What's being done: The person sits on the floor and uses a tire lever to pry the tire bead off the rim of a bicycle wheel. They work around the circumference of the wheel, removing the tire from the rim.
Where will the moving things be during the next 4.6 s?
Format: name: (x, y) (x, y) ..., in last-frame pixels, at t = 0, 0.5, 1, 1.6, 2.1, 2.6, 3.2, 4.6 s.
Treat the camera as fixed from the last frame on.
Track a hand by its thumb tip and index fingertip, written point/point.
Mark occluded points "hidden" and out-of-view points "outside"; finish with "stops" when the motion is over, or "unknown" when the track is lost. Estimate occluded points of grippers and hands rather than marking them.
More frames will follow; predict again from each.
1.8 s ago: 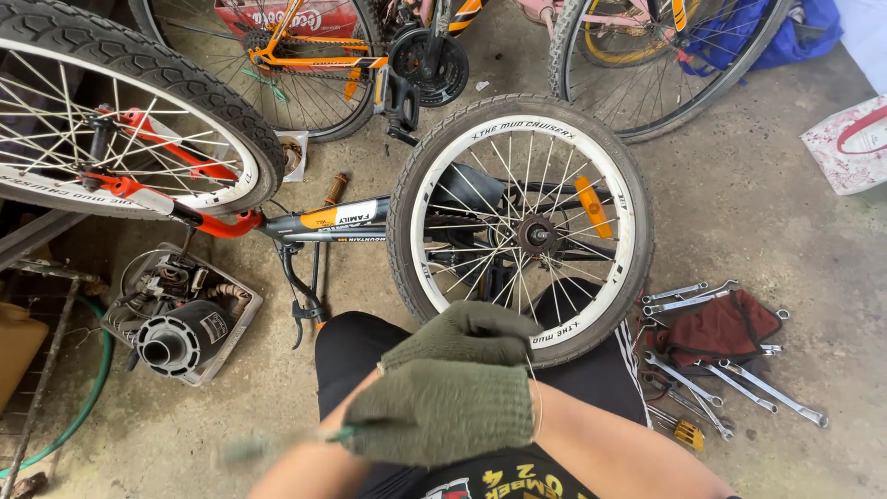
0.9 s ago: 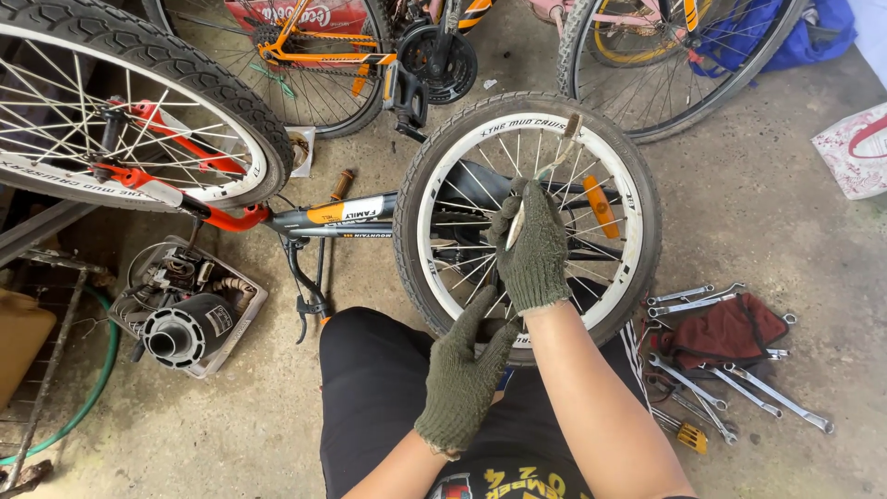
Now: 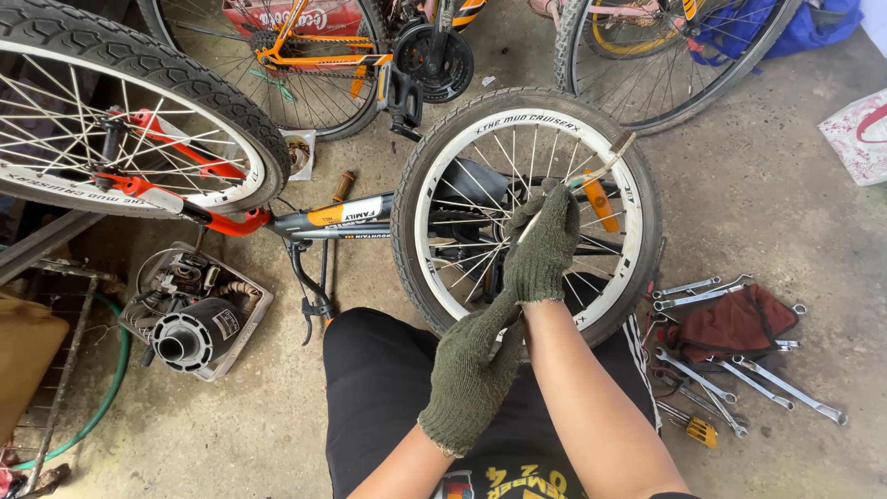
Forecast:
old white and teal toothbrush: (575, 184) (577, 188) (576, 192) (579, 195) (564, 200) (571, 197) (566, 200) (565, 201)
left hand: (520, 335)/(518, 291) (518, 335)/(516, 305) (520, 322)/(509, 304) (519, 324)/(527, 292) (507, 295)/(500, 269) (494, 328)/(500, 287) (493, 324)/(497, 292) (500, 309)/(490, 288)

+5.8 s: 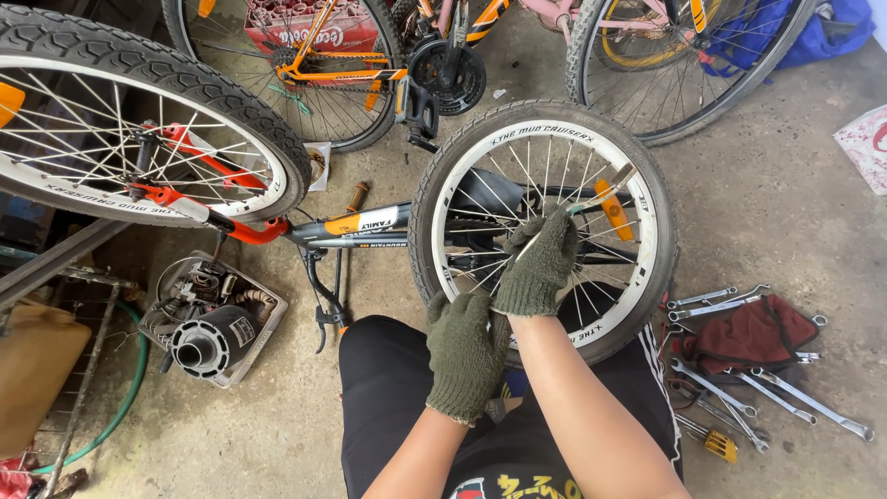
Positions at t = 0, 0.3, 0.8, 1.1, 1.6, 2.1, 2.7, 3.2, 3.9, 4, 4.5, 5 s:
old white and teal toothbrush: (577, 208) (580, 203) (589, 202) (548, 255) (611, 304) (565, 299) (565, 305) (564, 304) (562, 298) (563, 312) (569, 296) (631, 275)
left hand: (504, 312)/(491, 304) (510, 316)/(501, 314) (498, 332)/(491, 316) (454, 301)/(400, 275) (458, 308)/(402, 276) (470, 296)/(476, 270) (473, 310)/(478, 279) (468, 308)/(472, 282) (473, 310)/(475, 282) (471, 305)/(477, 279) (468, 300)/(452, 260) (469, 286)/(436, 271)
right hand: (564, 231)/(550, 211) (568, 215)/(558, 207) (579, 202)/(562, 204) (544, 269)/(549, 246) (614, 320)/(618, 305) (557, 316)/(561, 309) (555, 328)/(567, 319) (558, 322)/(567, 317) (542, 323)/(567, 312) (553, 335)/(574, 328) (560, 314)/(572, 315) (620, 301)/(619, 282)

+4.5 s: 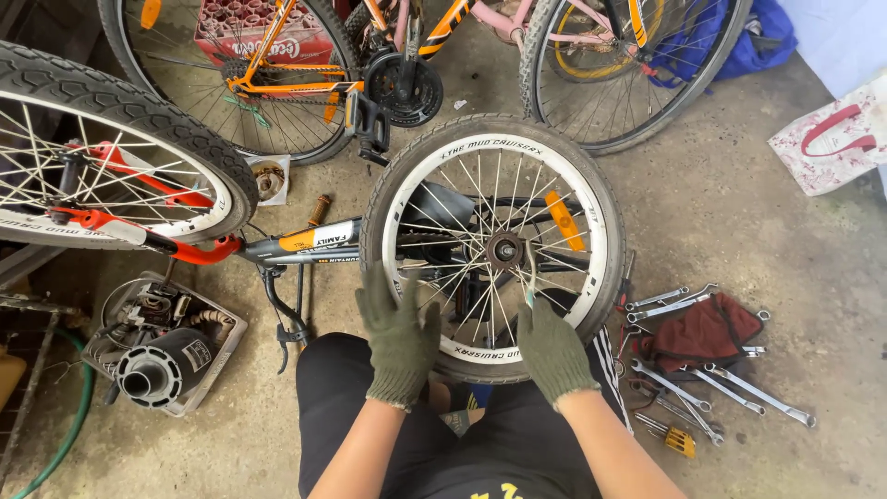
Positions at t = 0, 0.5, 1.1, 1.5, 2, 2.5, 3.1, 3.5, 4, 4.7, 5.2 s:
small bicycle wheel with white rim: (493, 249) (499, 248) (543, 208) (575, 301) (551, 348) (549, 349) (553, 355) stops
old white and teal toothbrush: (529, 297) (588, 275) (687, 277) (770, 281) (580, 321) (583, 323) (587, 323) (602, 333) (595, 335) (591, 315) (582, 330)
left hand: (431, 305)/(412, 265) (429, 290)/(398, 277) (472, 264)/(428, 220) (466, 363)/(475, 310) (461, 418)/(485, 382) (468, 426)/(493, 387) (478, 442)/(515, 408) (481, 451)/(519, 415) (488, 458)/(523, 418) stops
right hand: (521, 315)/(533, 316) (578, 300)/(576, 282) (673, 286)/(656, 278) (764, 295)/(755, 271) (600, 333)/(585, 323) (606, 331)/(598, 318) (634, 341)/(598, 329) (638, 353)/(610, 345) (630, 350)/(612, 342) (618, 336)/(598, 323) (611, 341)/(606, 343)

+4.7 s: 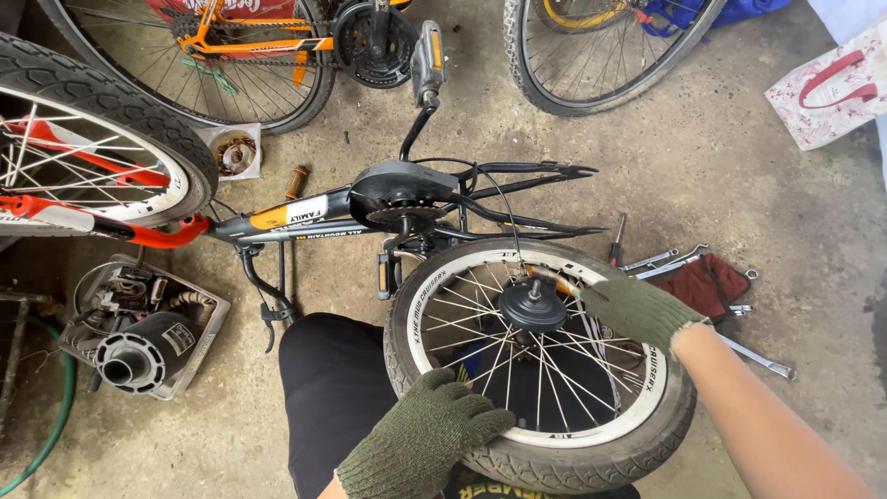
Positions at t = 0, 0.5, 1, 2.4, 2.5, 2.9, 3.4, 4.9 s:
old white and teal toothbrush: (582, 291) (572, 312) (569, 310) (543, 331) (554, 331) (559, 314) (614, 302) (603, 297)
left hand: (474, 450)/(508, 419) (475, 454)/(514, 418) (467, 422)/(496, 401) (421, 308)/(382, 288) (416, 304)/(378, 289) (403, 313)/(382, 294) (412, 311)/(386, 289) (400, 310)/(383, 295)
right hand: (610, 312)/(590, 299) (603, 324)/(598, 325) (585, 320)/(596, 337) (554, 330)/(571, 350) (560, 337)/(581, 356) (567, 330)/(586, 349) (634, 308)/(639, 322) (609, 315)/(596, 323)

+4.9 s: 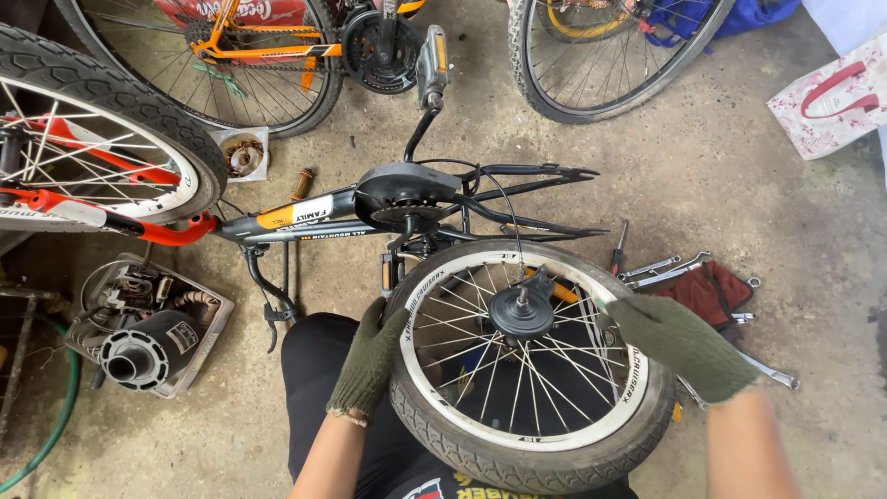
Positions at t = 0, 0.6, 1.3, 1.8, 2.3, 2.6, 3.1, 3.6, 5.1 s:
small bicycle wheel with white rim: (529, 355) (526, 358) (529, 361) (529, 355) (528, 350) (533, 350) (553, 357) (591, 351) (550, 320)
old white and teal toothbrush: (603, 304) (612, 314) (614, 317) (583, 313) (669, 272) (665, 302) (715, 297) (788, 273) (578, 339)
left hand: (403, 315)/(386, 301) (403, 317)/(407, 306) (399, 323)/(396, 311) (398, 322)/(395, 309) (398, 321)/(400, 309) (401, 317)/(406, 305) (404, 312)/(412, 301) (413, 314)/(425, 305) (527, 317)/(507, 279)
right hand: (608, 321)/(596, 329) (618, 323)/(622, 309) (617, 324)/(625, 329) (598, 322)/(603, 316) (646, 286)/(653, 306) (649, 309)/(653, 319) (724, 297)/(709, 278) (767, 300)/(748, 277) (584, 365)/(589, 375)

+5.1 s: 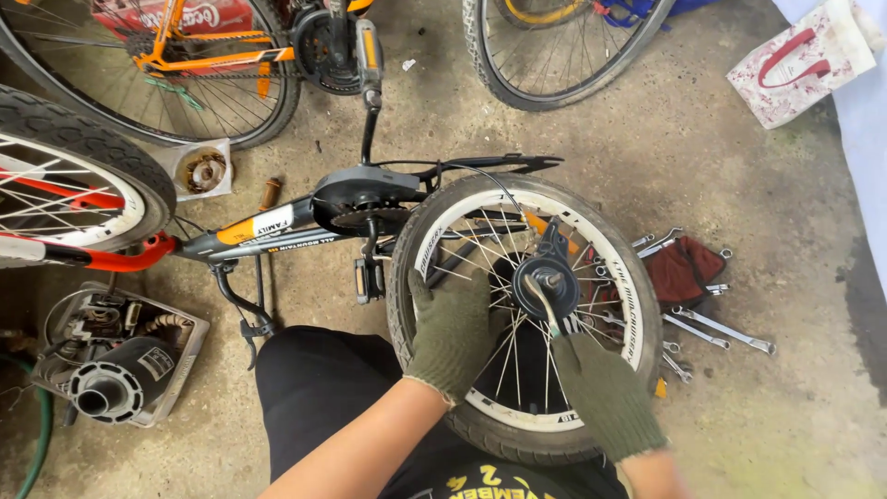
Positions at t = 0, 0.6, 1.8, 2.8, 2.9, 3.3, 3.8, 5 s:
old white and teal toothbrush: (556, 330) (575, 346) (571, 365) (588, 330) (590, 317) (585, 313) (577, 335) (581, 318)
left hand: (503, 313)/(480, 276) (494, 326)/(517, 280) (500, 324)/(517, 280) (501, 322)/(517, 285) (501, 321)/(519, 283) stops
right hand: (564, 356)/(570, 365) (572, 365)/(583, 376) (581, 379)/(590, 380) (592, 344)/(599, 371) (593, 332)/(601, 363) (587, 332)/(591, 352) (583, 369)/(579, 353) (581, 331)/(592, 327)

